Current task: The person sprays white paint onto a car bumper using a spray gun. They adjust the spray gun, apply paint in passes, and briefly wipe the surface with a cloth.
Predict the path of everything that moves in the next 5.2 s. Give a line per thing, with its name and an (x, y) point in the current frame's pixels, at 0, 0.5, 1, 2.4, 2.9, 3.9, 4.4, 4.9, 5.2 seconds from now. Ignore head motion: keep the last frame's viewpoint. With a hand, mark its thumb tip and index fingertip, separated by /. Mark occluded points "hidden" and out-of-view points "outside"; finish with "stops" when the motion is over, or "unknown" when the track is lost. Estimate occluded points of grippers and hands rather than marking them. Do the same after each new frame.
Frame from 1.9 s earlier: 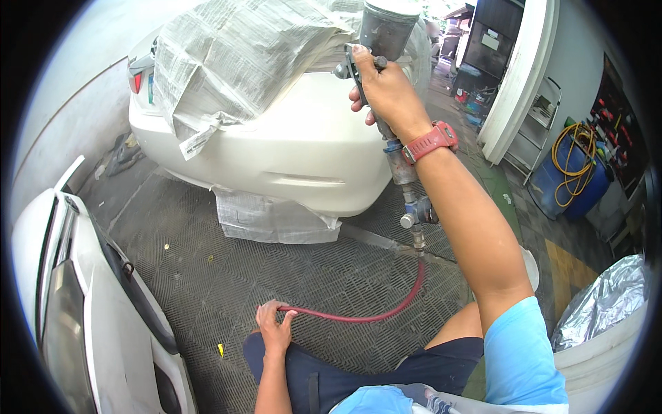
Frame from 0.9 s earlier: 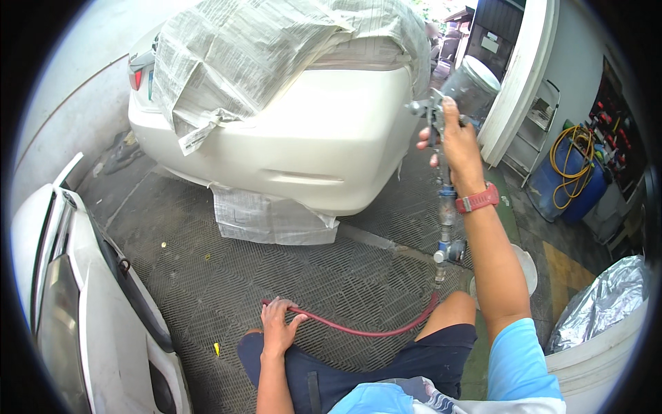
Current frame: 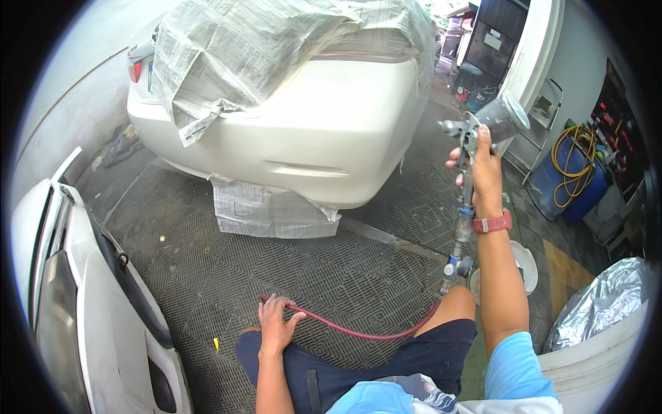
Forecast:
paint spray gun: (474, 135) (409, 143) (409, 155) (426, 196) (407, 213) (413, 227) (366, 237) (414, 231) (381, 240)
red air hose: (354, 333) (334, 341) (338, 347) (329, 350) (323, 355) (321, 359) (309, 362) (299, 347) (281, 353)
left hand: (305, 316)/(290, 304) (278, 317)/(261, 308) (285, 320)/(268, 311) (288, 326)/(271, 316) (288, 329)/(270, 316) (287, 333)/(271, 319) (286, 336)/(272, 323) (279, 333)/(262, 323) (271, 334)/(255, 325)
right hand: (484, 126)/(459, 140) (411, 135)/(388, 151) (416, 150)/(393, 164) (427, 199)/(410, 202) (405, 217)/(393, 216) (410, 234)/(400, 236) (356, 250)/(357, 233) (407, 237)/(397, 239) (365, 255)/(368, 240)

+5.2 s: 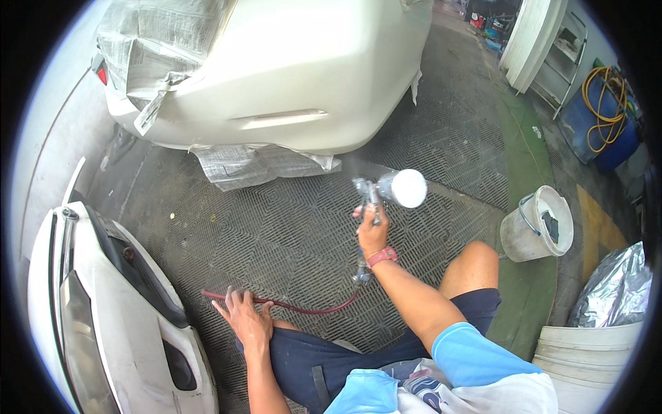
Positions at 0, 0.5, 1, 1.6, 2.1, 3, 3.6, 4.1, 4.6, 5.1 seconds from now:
paint spray gun: (374, 194) (391, 186) (458, 220) (451, 256) (468, 246) stops
red air hose: (302, 310) (299, 313) (284, 254) (286, 272) (275, 259) stops
left hand: (270, 305)/(252, 298) (276, 310)/(255, 301) (276, 302)/(260, 288) (286, 290)/(273, 273) (309, 292)/(295, 280) (347, 331)/(317, 304) unknown
right hand: (368, 206)/(372, 188) (385, 194)/(380, 185) (447, 214)/(457, 216) (438, 256)/(442, 258) (464, 221)/(472, 225) (518, 339)/(517, 321) (576, 316)/(574, 313) outside/(500, 411) (594, 262)/(606, 212) unknown

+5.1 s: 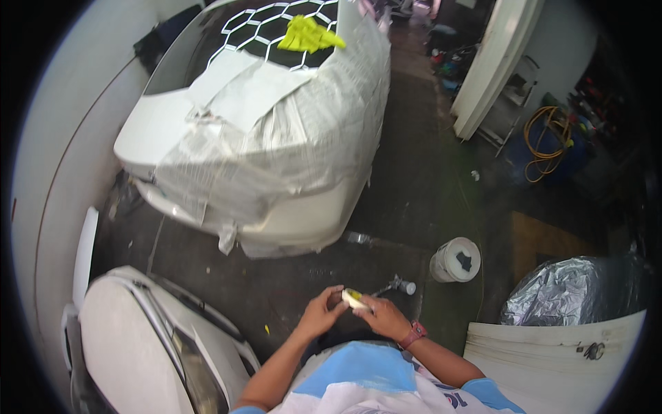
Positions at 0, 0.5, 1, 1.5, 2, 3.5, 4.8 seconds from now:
roll of masking tape: (355, 299) (394, 321) (399, 309) (345, 310) (327, 303) (306, 289) hidden
small piece of masking tape: hidden hidden (353, 298) (347, 260) (348, 268) (319, 281) (319, 204)
left hand: (346, 303)/(343, 290) (379, 311)/(376, 311) (354, 296)/(350, 297) (348, 291)/(338, 264) (337, 298)/(340, 270) (313, 281)/(315, 281) (220, 296)/(219, 296)
right hand: (356, 312)/(357, 299) (395, 326)/(390, 316) (388, 319)/(386, 314) (352, 275)/(364, 260) (361, 267)/(361, 268) (317, 287)/(320, 282) (316, 206)/(316, 206)

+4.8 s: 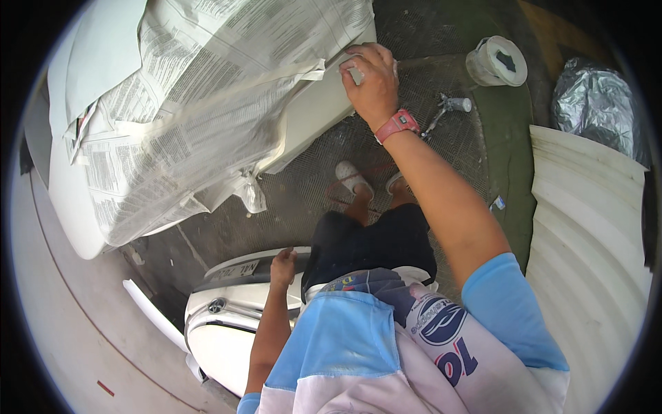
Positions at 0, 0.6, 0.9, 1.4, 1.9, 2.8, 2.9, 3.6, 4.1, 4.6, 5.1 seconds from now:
small piece of masking tape: (345, 65) (341, 69) (342, 68) (340, 68) (340, 67) (341, 71) (340, 68) (349, 85) (443, 190) (516, 206) (533, 196)
left hand: (294, 252)/(291, 249) (299, 242)/(294, 239) (295, 247)/(290, 244) (295, 242)/(290, 240) (295, 244)/(291, 241) (295, 246)/(291, 243) (295, 242)/(291, 241) (297, 238)/(293, 237) (316, 224)/(312, 221) (386, 228)/(376, 221) (511, 197)/(513, 186)
right hand: (343, 72)/(344, 71) (340, 74)/(341, 75) (339, 72)/(341, 73) (337, 72)/(340, 73) (338, 71)/(341, 72) (339, 75)/(341, 76) (338, 72)/(340, 72) (350, 93)/(351, 84) (440, 196)/(443, 181) (511, 209)/(523, 196) (537, 200)/(539, 189)

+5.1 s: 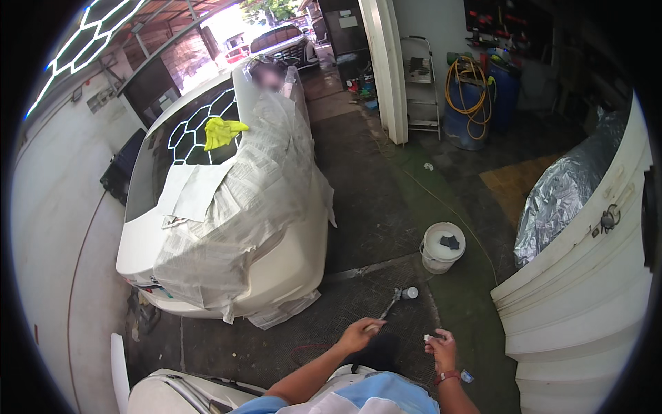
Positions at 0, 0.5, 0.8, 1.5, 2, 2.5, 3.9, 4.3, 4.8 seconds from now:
roll of masking tape: hidden (436, 295) (437, 279) (469, 303) (470, 302) (473, 298) (474, 301) (476, 303) (468, 293)
small piece of masking tape: (428, 337) (451, 301) (451, 283) (472, 288) (477, 290) (474, 285) (475, 286) (474, 286) (477, 292)
left hand: (377, 331)/(382, 325) (446, 301)/(453, 293) (447, 285)/(455, 275) (470, 291)/(469, 284) (475, 290)/(475, 291) (472, 286)/(472, 286) (465, 285)/(463, 279) (467, 287)/(464, 281) (475, 292)/(464, 281)
right hand: (430, 338)/(438, 331) (451, 304)/(456, 297) (454, 282)/(456, 275) (474, 292)/(474, 288) (480, 292)/(479, 288) (477, 294)/(474, 287) (481, 294)/(482, 290) (482, 297)/(482, 291) (482, 294)/(481, 298)

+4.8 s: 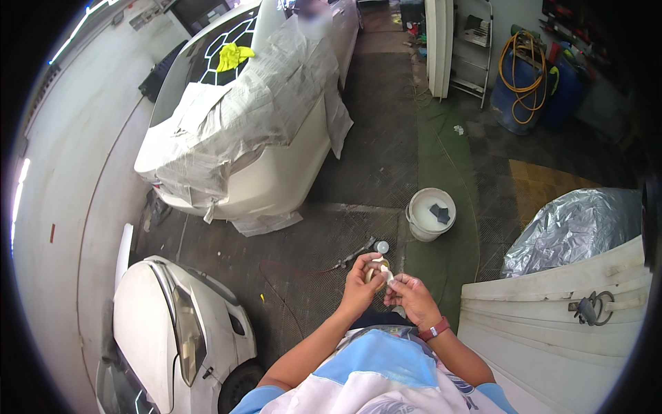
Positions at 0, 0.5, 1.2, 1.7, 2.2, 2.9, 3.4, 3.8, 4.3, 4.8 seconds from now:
roll of masking tape: (376, 271) (375, 265) (372, 277) (378, 280) (375, 278) (382, 263) (371, 268) (361, 260) (277, 295) (239, 315)
small piece of masking tape: (388, 276) (390, 283) (389, 277) (391, 276) (391, 276) (398, 274) (405, 274) (409, 272) hidden hidden
left hand: (384, 275)/(380, 257) (385, 285)/(390, 272) (387, 277)/(385, 275) (390, 282)/(390, 279) (389, 279)/(388, 273) (396, 278)/(396, 269) (394, 289)/(406, 271) (381, 282)/(382, 255) (296, 308)/(291, 290) (253, 325)/(249, 311)
right hand: (392, 281)/(390, 285) (388, 282)/(389, 281) (393, 279)/(392, 277) (396, 277)/(398, 272) (395, 279)/(394, 278) (403, 278)/(399, 275) (408, 277)/(404, 276) (406, 270)/(405, 278) (316, 299)/(310, 298) (290, 307)/(287, 306)

